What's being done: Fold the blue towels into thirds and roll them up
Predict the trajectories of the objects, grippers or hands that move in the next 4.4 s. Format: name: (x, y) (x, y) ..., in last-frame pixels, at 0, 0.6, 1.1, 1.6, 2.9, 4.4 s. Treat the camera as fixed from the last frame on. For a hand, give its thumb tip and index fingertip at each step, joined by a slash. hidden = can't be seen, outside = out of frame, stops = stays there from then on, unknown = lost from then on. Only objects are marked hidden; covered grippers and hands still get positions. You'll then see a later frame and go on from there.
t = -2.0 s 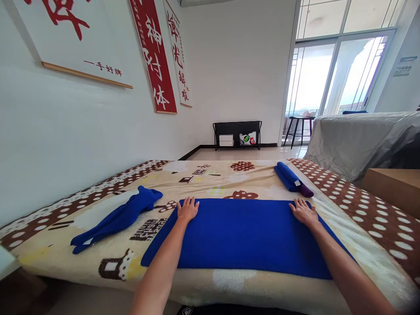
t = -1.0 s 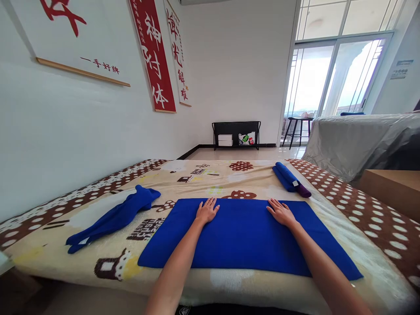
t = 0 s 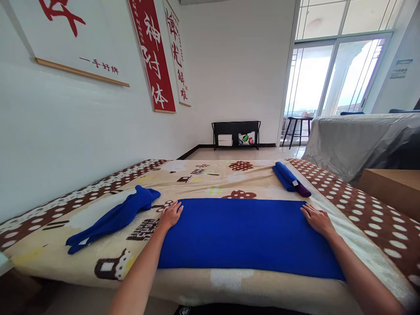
left hand: (183, 207)/(181, 203) (237, 235)/(239, 219) (202, 240)/(200, 226) (169, 248)/(166, 233) (152, 252)/(152, 236) (238, 220)/(238, 208)
right hand: (303, 211)/(302, 206) (250, 234)/(246, 222) (293, 244)/(289, 230) (316, 247)/(318, 231) (342, 267)/(343, 248) (243, 222)/(242, 210)

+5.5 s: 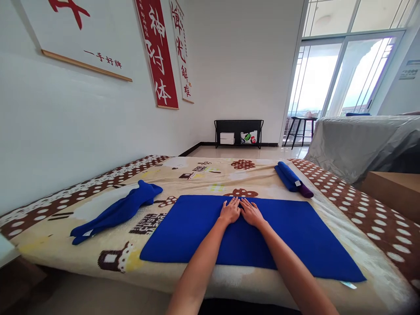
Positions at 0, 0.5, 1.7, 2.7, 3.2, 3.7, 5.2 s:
blue towel: (248, 232) (248, 232) (248, 232) (248, 232) (248, 230) (250, 225) (249, 179)
left hand: (240, 207)/(240, 199) (190, 201)/(189, 196) (189, 225)/(192, 213) (240, 196)/(238, 192) unknown
right hand: (242, 208)/(241, 201) (298, 208)/(300, 201) (316, 247)/(314, 239) (253, 270)/(244, 260) (253, 265)/(242, 260) (260, 254)/(253, 249) (304, 138)/(303, 135)

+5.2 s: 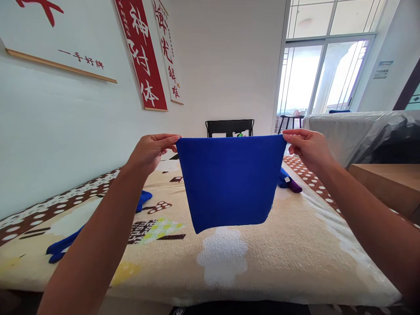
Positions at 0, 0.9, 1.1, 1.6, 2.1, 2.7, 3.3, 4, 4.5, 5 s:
blue towel: (231, 180) (231, 182) (230, 183) (233, 183) (234, 181) (232, 200) (232, 203) (236, 234) stops
left hand: (179, 138)/(180, 137) (182, 145)/(180, 143) (184, 147)/(182, 145) (184, 151)/(182, 151) (183, 145)/(178, 147) (191, 152)/(185, 152) (191, 215)/(190, 218) (186, 272)/(187, 279) (194, 271)/(189, 279) (235, 250)/(239, 233)
right hand: (284, 138)/(284, 134) (276, 139)/(278, 142) (276, 139)/(277, 142) (276, 138)/(278, 142) (286, 139)/(288, 143) (269, 149)/(275, 151) (279, 210)/(279, 212) (289, 267)/(289, 273) (286, 257)/(284, 260) (239, 251)/(233, 236)

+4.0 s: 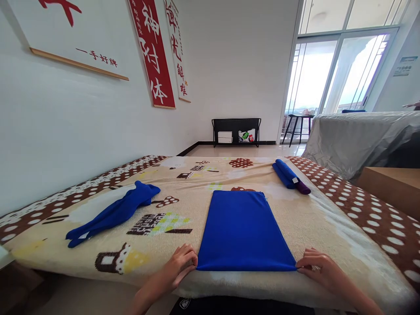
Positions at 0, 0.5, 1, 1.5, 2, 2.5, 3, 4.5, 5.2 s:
left hand: (194, 265)/(195, 272) (202, 264)/(197, 271) (242, 247)/(245, 230) (212, 257)/(217, 240) (238, 233)/(240, 218) (222, 246)/(222, 229) (235, 213)/(233, 203) (237, 199)/(236, 193) (231, 198)/(228, 192)
right hand: (297, 267)/(296, 273) (294, 257)/(292, 260) (245, 248)/(240, 233) (280, 259)/(277, 243) (242, 234)/(240, 221) (275, 239)/(274, 228) (246, 214)/(246, 205) (237, 199)/(238, 192) (248, 197)/(250, 191)

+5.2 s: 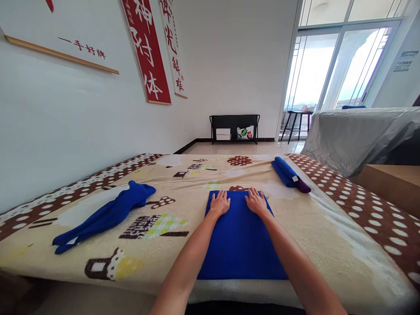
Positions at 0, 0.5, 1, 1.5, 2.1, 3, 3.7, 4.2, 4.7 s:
left hand: (229, 199)/(226, 192) (220, 202)/(216, 195) (241, 246)/(243, 229) (229, 276)/(233, 250) (194, 280)/(205, 270) (193, 268)/(194, 273) (196, 276)/(203, 271) (209, 274)/(220, 267) (233, 295)/(246, 271)
right hand: (246, 197)/(249, 191) (257, 203)/(260, 196) (244, 243)/(239, 227) (267, 278)/(258, 252) (301, 288)/(290, 274) (295, 266)/(293, 265) (292, 274)/(290, 269) (281, 279)/(267, 266) (252, 289)/(249, 267)

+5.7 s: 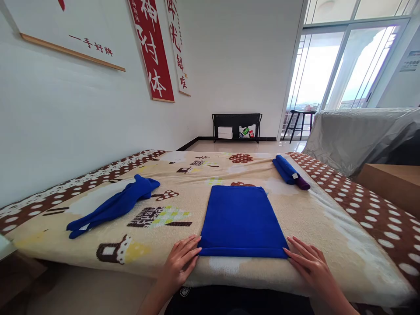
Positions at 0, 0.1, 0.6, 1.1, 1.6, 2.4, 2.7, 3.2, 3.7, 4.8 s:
left hand: (194, 256)/(203, 250) (194, 255)/(202, 251) (193, 252)/(199, 251) (194, 251)/(199, 251) (195, 252)/(198, 254) (229, 250)/(232, 250) (227, 249)/(230, 250) (231, 256)/(242, 244) (216, 251)/(223, 237) (227, 244)/(228, 228)
right hand: (291, 262)/(283, 250) (290, 260)/(283, 250) (289, 255)/(282, 249) (290, 253)/(284, 251) (291, 250)/(286, 251) (256, 250)/(253, 249) (258, 249)/(256, 250) (255, 256)/(246, 244) (265, 255)/(262, 239) (259, 246)/(259, 228)

